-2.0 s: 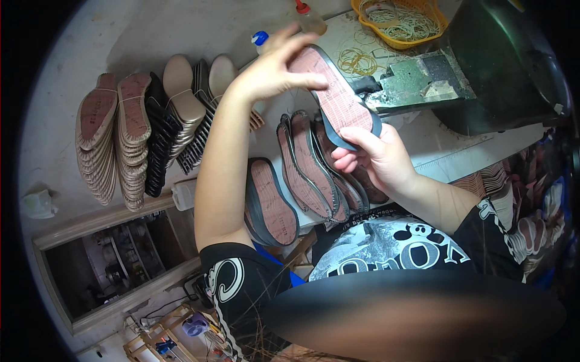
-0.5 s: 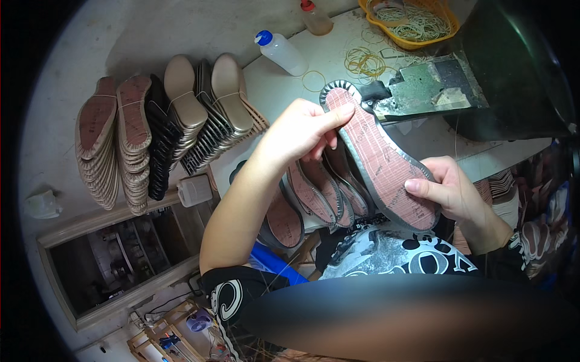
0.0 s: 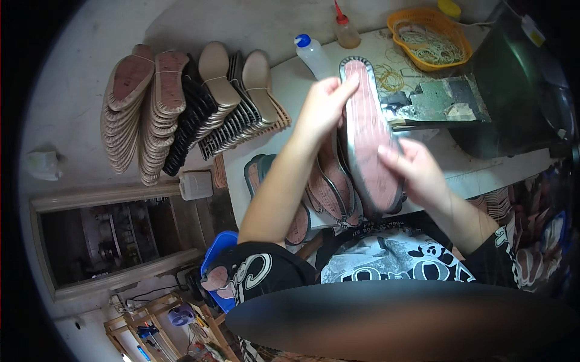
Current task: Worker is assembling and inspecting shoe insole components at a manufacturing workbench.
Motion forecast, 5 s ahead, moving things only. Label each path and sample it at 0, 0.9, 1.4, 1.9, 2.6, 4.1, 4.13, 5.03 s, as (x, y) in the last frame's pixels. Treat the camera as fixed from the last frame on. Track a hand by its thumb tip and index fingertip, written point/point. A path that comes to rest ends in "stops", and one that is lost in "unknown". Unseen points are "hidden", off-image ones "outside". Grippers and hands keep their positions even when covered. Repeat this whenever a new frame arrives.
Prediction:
pink insole with dark grey edging: (367, 136) (366, 171) (372, 163) (376, 109) (332, 184) stops
pink insole with dark grey edging: (296, 222) (296, 222) (296, 222) (296, 222) (271, 208) (269, 242) (281, 235) (386, 218)
left hand: (356, 79)/(359, 94) (359, 154)/(363, 159) (347, 110)/(343, 103) (345, 65)/(341, 77) (306, 208)/(285, 192) (297, 221)/(277, 193) (302, 225)/(284, 192) (382, 179)/(364, 152)
right hand: (385, 154)/(372, 154) (383, 170)/(392, 169) (400, 186)/(388, 174) (397, 128)/(383, 123) (341, 201)/(336, 181) (351, 226)/(346, 206) (346, 228)/(341, 204) (383, 200)/(389, 207)

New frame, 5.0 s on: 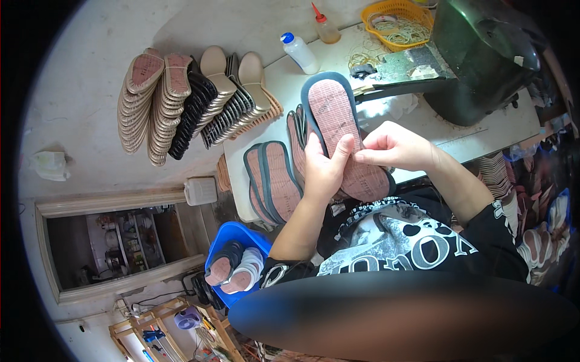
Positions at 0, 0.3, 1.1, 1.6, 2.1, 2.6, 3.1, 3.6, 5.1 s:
pink insole with dark grey edging: (343, 138) (334, 107) (345, 87) (336, 76) (326, 86) (323, 117) (363, 116) (353, 104) (323, 86)
left hand: (355, 138)/(339, 122) (339, 88)/(327, 81) (337, 62)/(314, 68) (343, 93)/(337, 79) (332, 96)/(323, 91) (334, 92)/(327, 102) (349, 102)/(339, 123) (337, 93)/(321, 112) (338, 90)/(330, 93)
right hand: (360, 158)/(370, 168) (361, 149)/(355, 146) (360, 129)/(350, 137) (352, 103)/(340, 113) (354, 93)/(340, 113) (354, 87)/(344, 108) (359, 129)/(354, 133) (375, 155)/(366, 155) (359, 86)/(341, 99)

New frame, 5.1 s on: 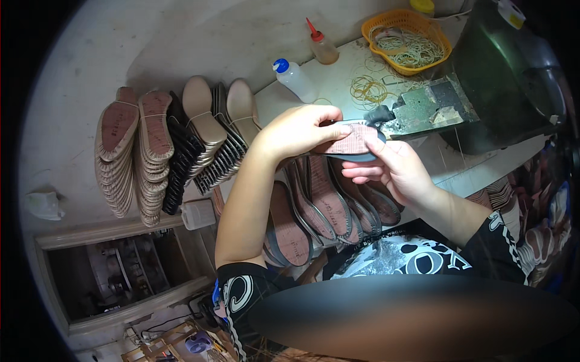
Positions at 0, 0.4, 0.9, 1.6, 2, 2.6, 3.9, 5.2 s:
pink insole with dark grey edging: (333, 141) (332, 184) (386, 171) (337, 201) (321, 192) (328, 195) stops
pink insole with dark grey edging: (287, 226) (287, 226) (287, 226) (287, 226) (284, 213) (283, 231) (341, 178) (354, 144)
left hand: (346, 133)/(336, 135) (351, 140)/(341, 157) (356, 127)/(344, 159) (276, 197)/(274, 184) (308, 230)/(293, 218) (289, 249)/(259, 235) (348, 164)/(333, 150) (352, 115)/(338, 88)
right hand: (374, 135)/(351, 146) (369, 135)/(358, 148) (414, 188)/(405, 191) (355, 224)/(345, 214) (345, 222)/(334, 194) (366, 241)/(356, 216) (370, 203)/(368, 205) (370, 160)/(360, 170)

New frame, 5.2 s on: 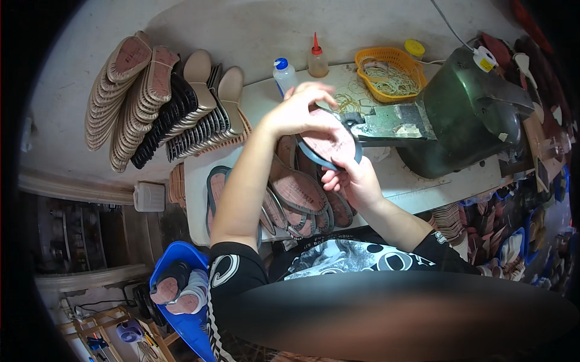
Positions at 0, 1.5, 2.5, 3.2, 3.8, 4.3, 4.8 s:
pink insole with dark grey edging: (326, 140) (344, 175) (329, 129) (324, 127) (304, 171) (348, 159) (316, 148)
left hand: (330, 117)/(324, 94) (333, 143)/(315, 161) (313, 97)/(293, 102) (323, 128)/(318, 122) (326, 139)/(310, 148) (334, 128)/(315, 148) (302, 97)/(299, 117)
right hand: (337, 155)/(327, 164) (338, 170)/(331, 174) (334, 156)/(324, 160) (339, 134)/(321, 146) (343, 131)/(326, 146) (367, 195)/(357, 199) (332, 158)/(319, 167)

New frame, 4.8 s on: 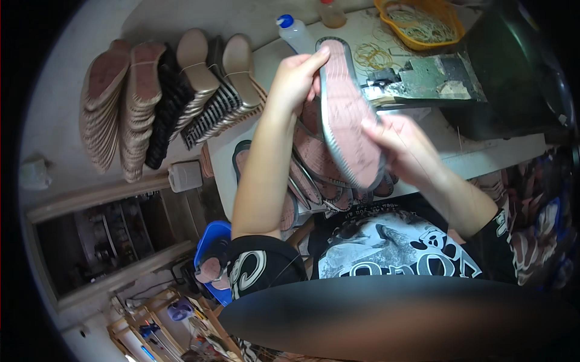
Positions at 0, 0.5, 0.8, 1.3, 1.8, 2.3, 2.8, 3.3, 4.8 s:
pink insole with dark grey edging: (349, 116) (325, 170) stops
pink insole with dark grey edging: (288, 208) (271, 185) (267, 193) (269, 212) (319, 212) (341, 202) (352, 172) (381, 182) (371, 99)
left hand: (323, 52)/(324, 76) (286, 196)/(265, 186) (283, 191)/(265, 180) (279, 199)/(262, 175) (299, 194)/(301, 163) (313, 194)/(311, 163) (342, 164)/(337, 142) (381, 168)/(378, 145) (353, 51)/(321, 51)
right hand: (369, 126)/(355, 136) (538, 291)/(532, 299) unknown

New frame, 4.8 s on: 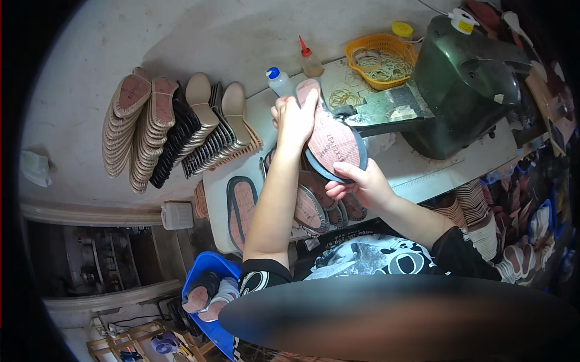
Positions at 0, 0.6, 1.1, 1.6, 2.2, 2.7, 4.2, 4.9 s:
pink insole with dark grey edging: (328, 131) (316, 132) (308, 140) (322, 168) (336, 151) (327, 135) (289, 168) (336, 180)
left hand: (320, 98)/(296, 101) (318, 130)/(320, 118) (313, 136)/(306, 130) (326, 131)/(311, 153) (322, 127)/(309, 145) (306, 102)/(295, 124) (315, 133)/(307, 137) (323, 132)/(317, 146)
right hand: (340, 166)/(330, 170) (331, 139)/(319, 149) (335, 130)/(321, 148) (324, 166)/(319, 167) (348, 192)/(343, 190) (341, 163)/(330, 176) (333, 122)/(326, 138) (333, 132)/(331, 142)

